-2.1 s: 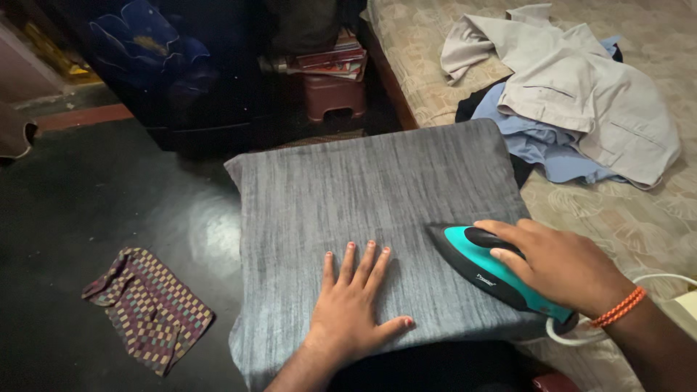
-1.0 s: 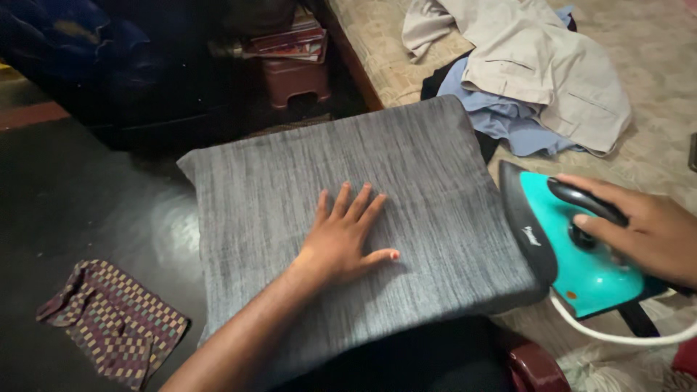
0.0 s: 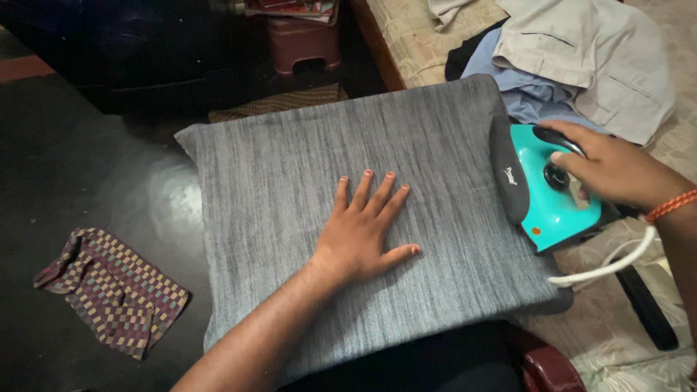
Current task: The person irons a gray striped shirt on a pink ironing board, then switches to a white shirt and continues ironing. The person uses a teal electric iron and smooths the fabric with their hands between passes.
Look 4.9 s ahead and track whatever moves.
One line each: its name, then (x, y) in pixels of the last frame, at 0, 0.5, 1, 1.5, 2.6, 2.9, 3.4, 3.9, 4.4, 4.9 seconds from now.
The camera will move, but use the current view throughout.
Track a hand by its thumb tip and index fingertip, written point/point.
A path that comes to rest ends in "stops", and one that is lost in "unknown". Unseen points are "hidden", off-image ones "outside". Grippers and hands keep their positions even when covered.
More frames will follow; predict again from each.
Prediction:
teal and black electric iron: (547, 185) (562, 217) (525, 163) (532, 170) (496, 264) (460, 276) (405, 305) (307, 361) (428, 266) (408, 228)
left hand: (414, 249)/(401, 189) (412, 248)/(400, 188) (416, 250)/(403, 187) (415, 248)/(402, 186) (342, 199)/(323, 137) (343, 196)/(326, 138) (291, 207)/(305, 145) (263, 370)/(240, 289) (314, 304)/(272, 236) (321, 273)/(290, 214)
right hand: (553, 157)/(541, 123) (556, 192)/(544, 148) (531, 139)/(524, 104) (541, 148)/(540, 110) (521, 256)/(491, 220) (492, 284)/(468, 251) (470, 283)/(434, 251) (365, 339)/(349, 299) (467, 236)/(452, 204) (432, 201)/(424, 177)

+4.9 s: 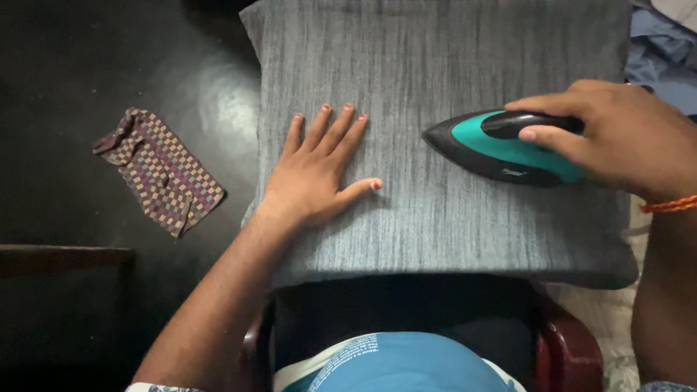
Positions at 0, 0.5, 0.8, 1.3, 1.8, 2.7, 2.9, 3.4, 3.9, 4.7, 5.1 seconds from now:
teal and black electric iron: (510, 148) (455, 132) (506, 135) outside outside outside outside stops
gray striped shirt: (441, 131) (441, 131) (441, 131) (441, 131) (441, 131) (441, 131) (441, 131) (414, 153) (399, 156) (361, 158) (373, 155)
left hand: (378, 187)/(358, 118) (380, 178)/(345, 96) (379, 176)/(357, 102) (384, 181)/(368, 107) (490, 188)/(491, 108) (297, 85)/(267, 37) (233, 129)/(247, 135) (256, 167)/(281, 178) (187, 173)/(202, 169) (111, 168)/(112, 171) (144, 171)/(149, 173)
right hand: (525, 136)/(520, 109) (459, 117)/(453, 90) (505, 114)/(499, 92) outside outside outside outside (550, 208)/(575, 162) (517, 212)/(543, 153) (456, 223)/(486, 160) (486, 204)/(525, 143)

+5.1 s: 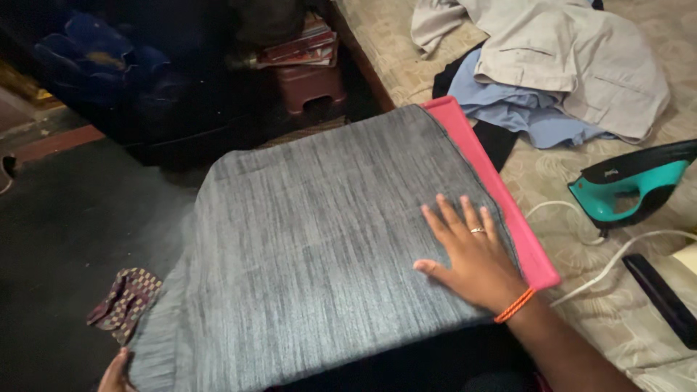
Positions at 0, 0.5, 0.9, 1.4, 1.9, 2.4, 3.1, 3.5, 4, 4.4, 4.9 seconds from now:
gray striped shirt: (332, 248) (352, 232) stops
left hand: (137, 328)/(143, 328) (147, 280)/(145, 273) (391, 207)/(373, 161) (440, 186)/(415, 136) (441, 183)/(416, 134) (427, 173)/(417, 135) (427, 178)/(414, 136) (430, 182)/(418, 147) (421, 204)/(401, 158) stops
right hand: (418, 267)/(428, 208) (422, 268)/(435, 210) (422, 267)/(433, 207) (422, 260)/(437, 200) (432, 244)/(449, 186) (423, 237)/(439, 176) (424, 228)/(447, 174) (423, 226)/(447, 173) (424, 224)/(448, 168) (610, 178)/(677, 160) (616, 210)/(631, 205)

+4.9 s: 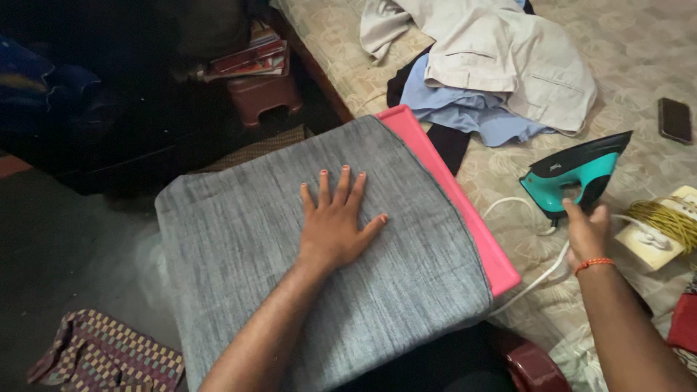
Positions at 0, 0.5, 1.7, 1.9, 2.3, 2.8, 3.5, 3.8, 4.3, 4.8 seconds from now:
teal and black electric iron: (571, 177) (556, 167) (444, 202) (444, 203) (457, 215) (460, 222) (411, 184) (412, 178) (439, 200) (466, 232)
left hand: (383, 218)/(359, 174) (382, 216)/(353, 168) (382, 204)/(349, 164) (383, 207)/(349, 165) (385, 208)/(351, 166) (385, 206)/(352, 165) (380, 205)/(343, 161) (384, 210)/(347, 162) (387, 211)/(349, 164) (390, 213)/(353, 166)
right hand: (567, 202)/(580, 196) (573, 167)/(577, 174) (436, 174)/(435, 148) (437, 172)/(435, 144) (451, 189)/(453, 160) (454, 198)/(453, 169) (402, 153)/(401, 132) (405, 148)/(407, 126) (432, 170)/(430, 143) (464, 203)/(460, 172)

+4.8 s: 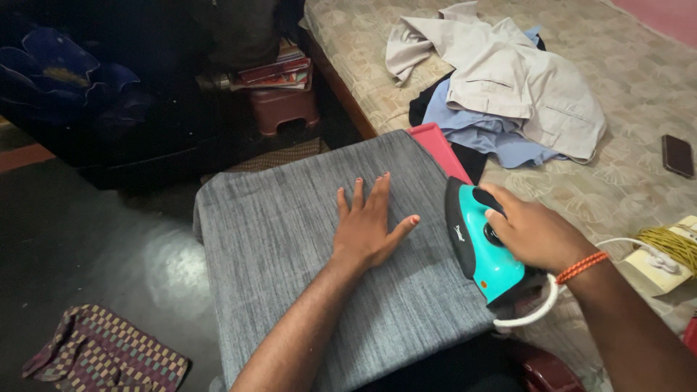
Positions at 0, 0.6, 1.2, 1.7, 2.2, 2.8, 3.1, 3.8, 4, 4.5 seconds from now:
teal and black electric iron: (490, 242) (494, 253) (497, 252) (495, 245) (491, 239) (456, 225) (453, 217) (469, 236) (468, 238) (455, 220)
left hand: (417, 220)/(382, 174) (414, 230)/(385, 179) (410, 229)/(385, 185) (410, 230)/(385, 186) (408, 230)/(384, 187) (393, 202)/(373, 175) (395, 205)/(374, 177) (399, 210)/(373, 177) stops
right hand: (489, 214)/(485, 186) (495, 227)/(491, 197) (496, 227)/(489, 197) (492, 219)/(486, 190) (489, 214)/(482, 184) (449, 198)/(441, 172) (445, 189)/(442, 167) (463, 210)/(460, 184) (462, 210)/(458, 185) (452, 193)/(446, 169)

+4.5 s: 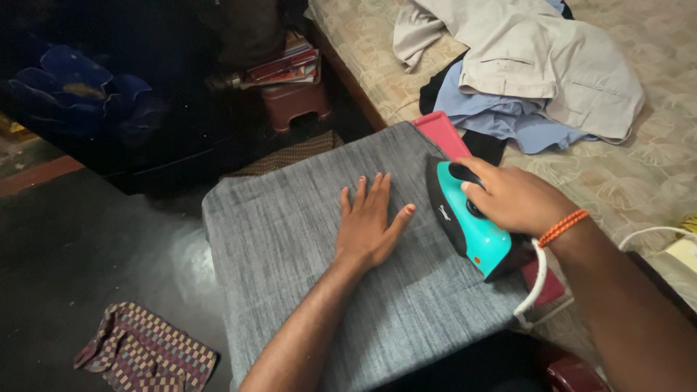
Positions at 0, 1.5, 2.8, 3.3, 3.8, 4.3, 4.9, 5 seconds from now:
teal and black electric iron: (472, 217) (471, 214) (440, 204) (457, 186) (485, 218) (476, 250) stops
left hand: (412, 210)/(382, 174) (415, 214)/(383, 174) (399, 202)/(367, 164) (408, 209)/(371, 167) (410, 210)/(374, 171) (408, 207)/(375, 166) (412, 213)/(378, 168) (413, 213)/(378, 167)
right hand: (467, 189)/(460, 162) (466, 186)/(460, 159) (430, 176)/(423, 149) (450, 156)/(451, 131) (482, 192)/(476, 160) (467, 221)/(465, 189) (475, 224)/(472, 192) (476, 224)/(472, 193)

